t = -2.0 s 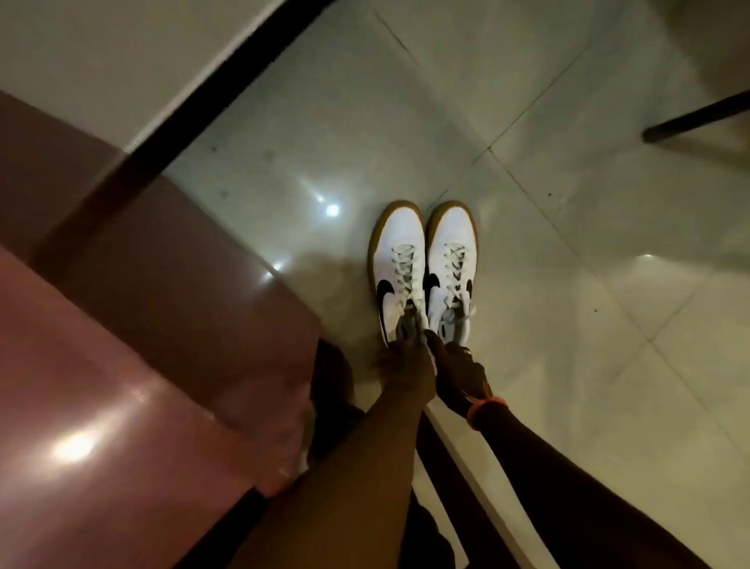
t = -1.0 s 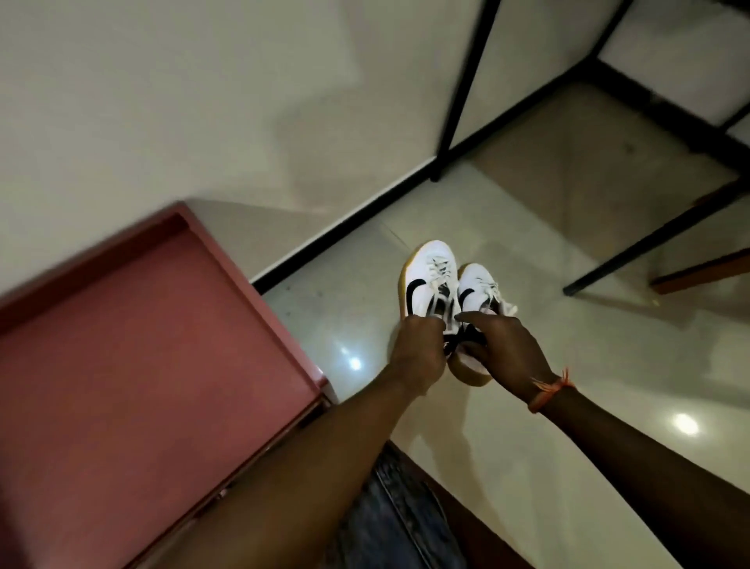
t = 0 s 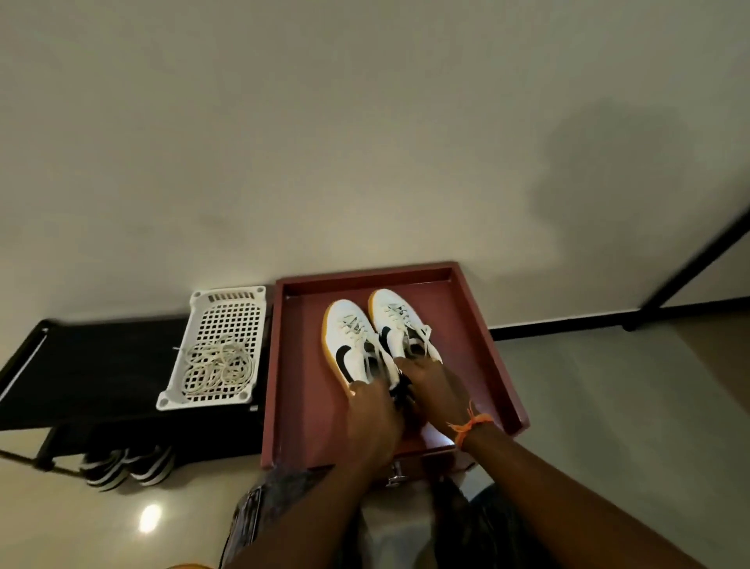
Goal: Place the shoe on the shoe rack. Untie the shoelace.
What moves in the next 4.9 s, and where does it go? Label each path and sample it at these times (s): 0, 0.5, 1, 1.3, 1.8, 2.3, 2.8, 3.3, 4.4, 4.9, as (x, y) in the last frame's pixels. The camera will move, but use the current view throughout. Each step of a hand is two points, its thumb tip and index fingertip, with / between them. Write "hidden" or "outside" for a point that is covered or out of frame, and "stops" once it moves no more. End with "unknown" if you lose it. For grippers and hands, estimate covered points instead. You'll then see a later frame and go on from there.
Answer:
white sneaker with black swoosh: (357, 350) (355, 346) (390, 431) (396, 404) (417, 379) (407, 372) (409, 374) (408, 376) stops
white sneaker with black swoosh: (404, 336) (397, 332) (393, 327) (397, 326) (383, 333) (356, 344) (343, 318) stops
white shoelace: (361, 338) (361, 338) (361, 338) (361, 338) (361, 338) (361, 338) (406, 361) (407, 358) (405, 363) (406, 370)
left hand: (396, 392)/(393, 383) (372, 385)/(361, 355) (394, 391)/(389, 318) (411, 373)/(389, 322) (420, 392)/(377, 342) (406, 381)/(344, 356) (393, 350)/(391, 333) (398, 339)/(392, 337) (354, 343)/(343, 331) (370, 392)/(370, 386)
right hand: (402, 385)/(396, 369) (378, 386)/(404, 370) (419, 384)/(434, 368) (445, 359)/(428, 336) (422, 378)/(455, 363) (402, 381)/(416, 340) (404, 347)/(412, 317) (426, 341)/(421, 343) (420, 351)/(424, 342) (424, 356)/(418, 335)

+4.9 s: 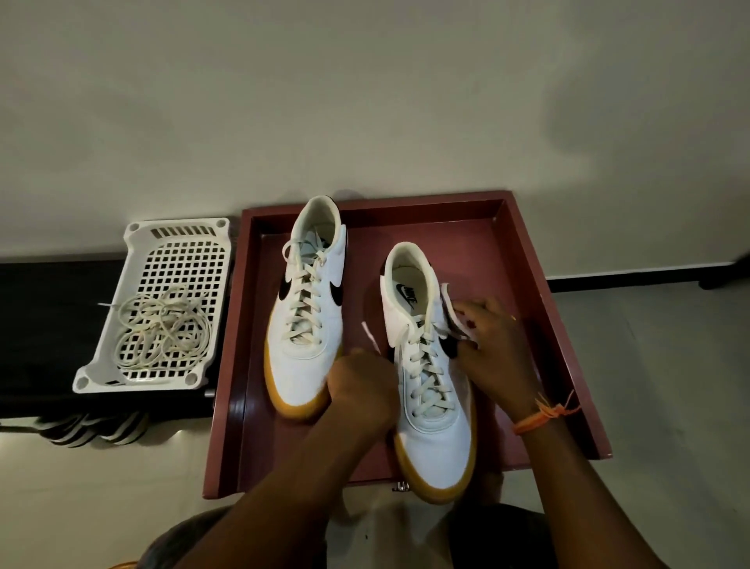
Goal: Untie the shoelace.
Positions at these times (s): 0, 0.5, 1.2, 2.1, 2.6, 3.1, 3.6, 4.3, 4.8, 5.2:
white shoelace: (424, 358) (434, 362) (452, 356) (453, 350) (442, 354) (455, 347) (431, 346) (409, 353) (422, 349) (425, 350)
left hand: (369, 386)/(370, 373) (419, 321)/(414, 318) (430, 326)/(427, 310) (362, 284)/(369, 288) (401, 308)/(410, 307) (383, 299)/(389, 301) (384, 309)/(416, 284) (392, 315)/(420, 301) (394, 314)/(417, 303) (392, 316)/(415, 305)
right hand: (453, 336)/(446, 304) (439, 320)/(422, 293) (436, 309)/(427, 301) (447, 308)/(437, 298) (447, 308)/(438, 296) (448, 310)/(438, 299) (428, 323)/(422, 315) (415, 328)/(419, 321) (458, 324)/(462, 298) (482, 292)/(484, 288)

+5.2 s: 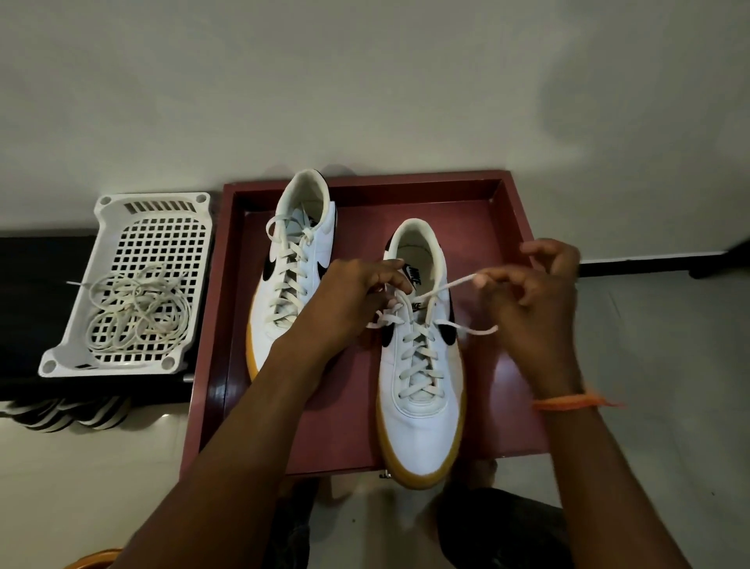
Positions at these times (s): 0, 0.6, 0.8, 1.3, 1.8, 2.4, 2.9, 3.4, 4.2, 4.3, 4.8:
white shoelace: (418, 332) (418, 333) (420, 339) (419, 339) (422, 340) (419, 346) (415, 347) (420, 350) (419, 349) (417, 348) (424, 344)
left hand: (382, 299)/(407, 288) (381, 298)/(406, 285) (387, 300)/(408, 289) (386, 288)/(415, 283) (389, 303)/(403, 295) (392, 304)/(402, 295) stops
right hand: (478, 274)/(480, 271) (436, 289)/(434, 287) (526, 265)/(529, 261) (427, 310)/(422, 300) (454, 328)/(451, 331) (432, 323)/(434, 321) (419, 333)/(416, 328) (417, 344)/(414, 331) (430, 335)/(425, 312) (428, 339)/(418, 330) (519, 349)/(518, 351)

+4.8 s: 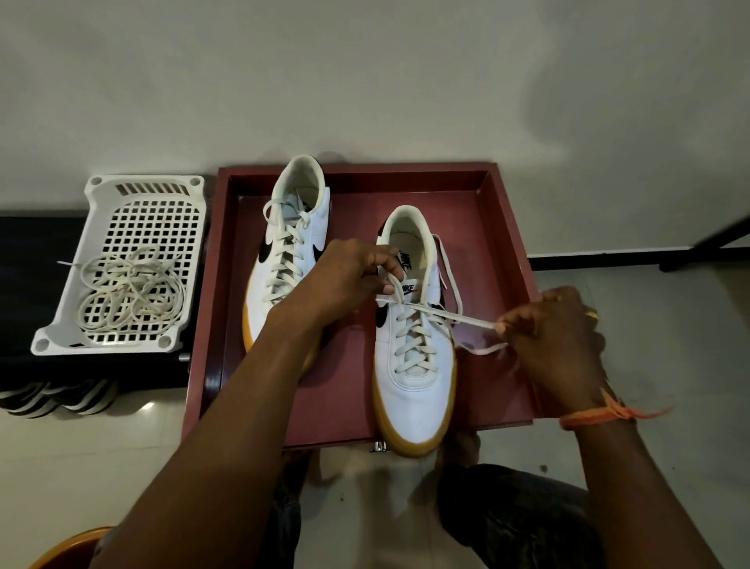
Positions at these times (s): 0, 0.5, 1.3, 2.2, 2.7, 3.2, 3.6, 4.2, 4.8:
white shoelace: (415, 324) (412, 328) (412, 338) (413, 328) (414, 334) (415, 323) (415, 330) (409, 334) (415, 344)
left hand: (388, 288)/(401, 278) (387, 287)/(400, 279) (417, 306)/(416, 301) (406, 270)/(406, 274) (416, 298)/(415, 293) (366, 250)/(360, 247) (411, 271)/(422, 269) (337, 322)/(339, 320) (422, 315)/(414, 314)
right hand: (503, 328)/(502, 329) (426, 308)/(437, 308) (407, 326)/(440, 346) (415, 309)/(436, 332) (414, 308)/(438, 330) (416, 314)/(439, 338) (424, 312)/(442, 342) (420, 318)/(441, 339) (444, 304)/(416, 285)

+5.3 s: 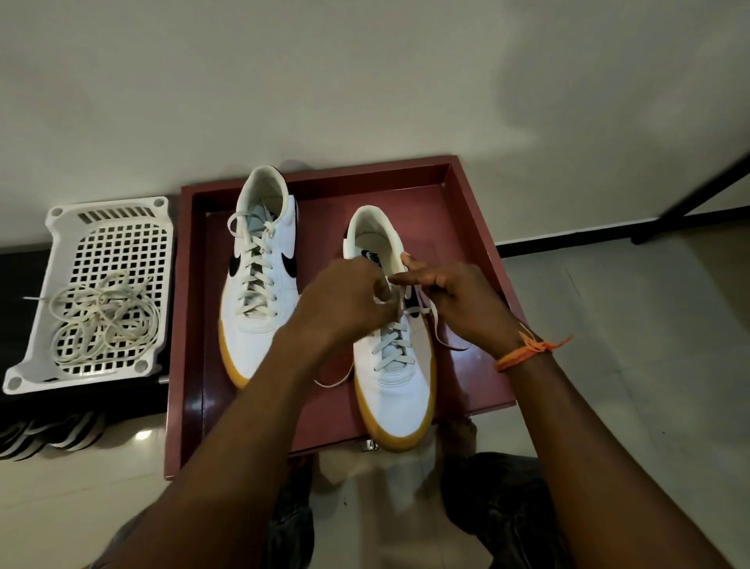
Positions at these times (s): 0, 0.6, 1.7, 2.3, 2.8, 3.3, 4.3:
left hand: (398, 301)/(386, 302) (319, 313)/(296, 315) (380, 292)/(371, 285) (314, 293)/(293, 318) (321, 343)/(310, 339) (386, 278)/(365, 239) (369, 297)/(375, 283)
right hand: (428, 289)/(394, 275) (420, 291)/(397, 275) (415, 287)/(403, 274) (414, 286)/(402, 276) (405, 291)/(394, 277) (397, 320)/(399, 328) (432, 326)/(443, 332)

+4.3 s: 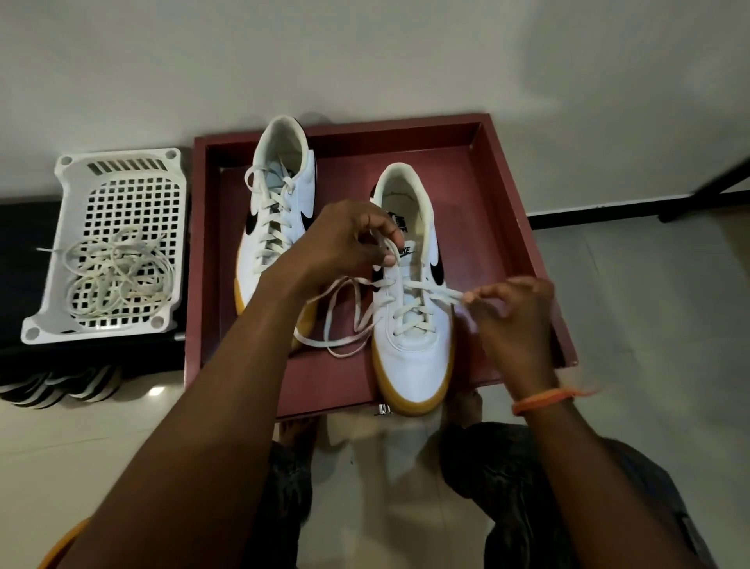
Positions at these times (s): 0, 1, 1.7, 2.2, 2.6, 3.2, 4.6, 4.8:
white shoelace: (407, 302) (400, 301) (413, 298) (415, 297) (414, 304) (419, 308) (421, 317) (426, 313)
left hand: (392, 261)/(399, 246) (394, 263)/(402, 244) (397, 269)/(410, 246) (395, 269)/(406, 256) (394, 268)/(403, 256) (417, 272)/(432, 263) (385, 311)/(391, 322) (415, 277)/(410, 280)
right hand: (456, 294)/(467, 301) (416, 282)/(413, 269) (438, 264)/(436, 246) (482, 252)/(485, 241) (416, 287)/(417, 280) (469, 248)/(473, 217) (431, 334)/(446, 320) (430, 329)/(447, 318)

